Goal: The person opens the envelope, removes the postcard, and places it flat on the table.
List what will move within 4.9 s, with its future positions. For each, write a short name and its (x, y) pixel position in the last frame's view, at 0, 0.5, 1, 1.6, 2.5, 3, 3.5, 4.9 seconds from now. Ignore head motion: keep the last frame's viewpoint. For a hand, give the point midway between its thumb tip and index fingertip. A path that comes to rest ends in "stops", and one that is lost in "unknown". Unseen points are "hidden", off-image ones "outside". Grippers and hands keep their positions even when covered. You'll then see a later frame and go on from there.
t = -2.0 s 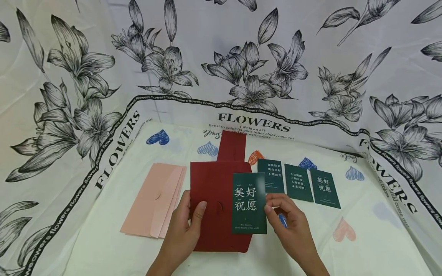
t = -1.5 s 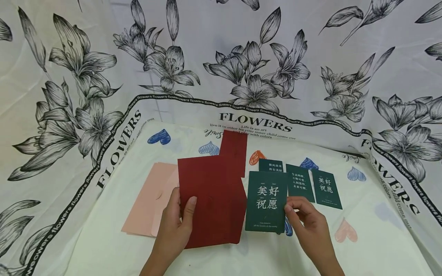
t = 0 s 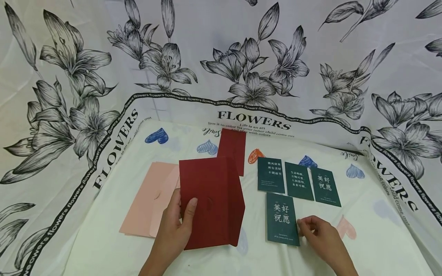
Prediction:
dark red envelope: (207, 202) (215, 208) (238, 225) (239, 224) (241, 226) (238, 225) (231, 223) (151, 193)
left hand: (191, 198) (201, 202) (226, 215) (232, 217) (233, 223) (231, 220) (225, 217) (145, 187)
right hand: (296, 224) (284, 219) (256, 227) (253, 227) (255, 229) (248, 229) (241, 231) (244, 236)

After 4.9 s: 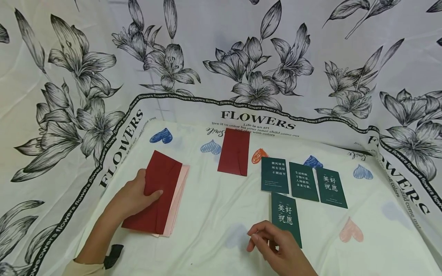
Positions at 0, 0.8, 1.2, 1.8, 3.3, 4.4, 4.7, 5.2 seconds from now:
dark red envelope: (234, 152) (234, 152) (234, 152) (232, 152) (234, 158) (230, 196) (227, 209) (234, 220)
left hand: (149, 186) (147, 196) (154, 191) (217, 234) (213, 226) (216, 217) (215, 211) (223, 219)
right hand: (246, 236) (240, 233) (244, 192) (238, 161) (242, 173) (241, 217) (237, 229) (238, 221)

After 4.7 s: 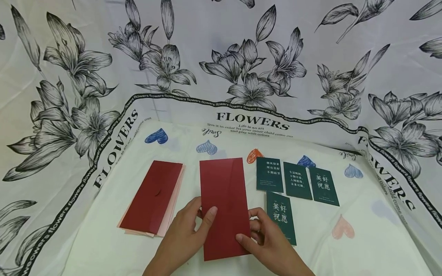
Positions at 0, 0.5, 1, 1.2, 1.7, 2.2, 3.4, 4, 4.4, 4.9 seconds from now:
dark red envelope: (224, 207) (231, 218) (231, 217) (232, 216) (232, 215) (227, 209) (234, 212) stops
left hand: (212, 209) (220, 217) (223, 220) (225, 219) (226, 218) (223, 217) (222, 218) (224, 217) (222, 216) (220, 216)
right hand: (234, 227) (234, 219) (235, 215) (238, 212) (238, 210) (244, 210) (257, 210) (248, 215) (251, 215) (253, 215)

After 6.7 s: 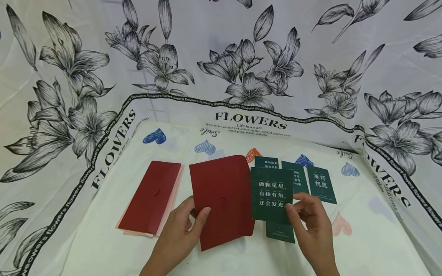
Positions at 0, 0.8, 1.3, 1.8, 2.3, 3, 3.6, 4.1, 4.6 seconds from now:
dark red envelope: (217, 202) (218, 202) (221, 203) (214, 200) (217, 205) (219, 209) (221, 212) (236, 219) (249, 225)
green postcard with three lines of text: (272, 195) (304, 193) (324, 205) (323, 213) (319, 218) (316, 222) stops
left hand: (206, 210) (206, 209) (208, 210) (201, 205) (201, 200) (200, 197) (201, 198) (216, 207) (231, 215)
right hand: (288, 202) (319, 205) (338, 213) (336, 219) (331, 224) (326, 227) (324, 227) (310, 220) (269, 224)

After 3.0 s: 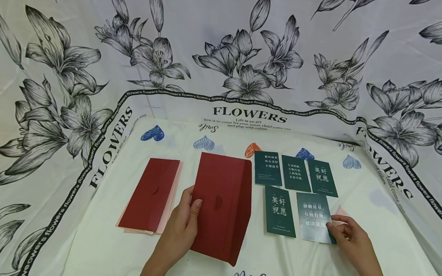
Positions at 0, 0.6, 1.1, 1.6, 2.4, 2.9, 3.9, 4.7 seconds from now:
dark red envelope: (217, 206) (220, 209) (234, 217) (248, 222) (243, 220) (245, 221) (224, 216) (176, 197)
left hand: (198, 195) (199, 196) (214, 204) (229, 212) (231, 216) (231, 214) (215, 211) (164, 192)
right hand: (327, 221) (325, 222) (310, 215) (268, 220) (260, 221) (261, 221) (247, 221) (247, 220)

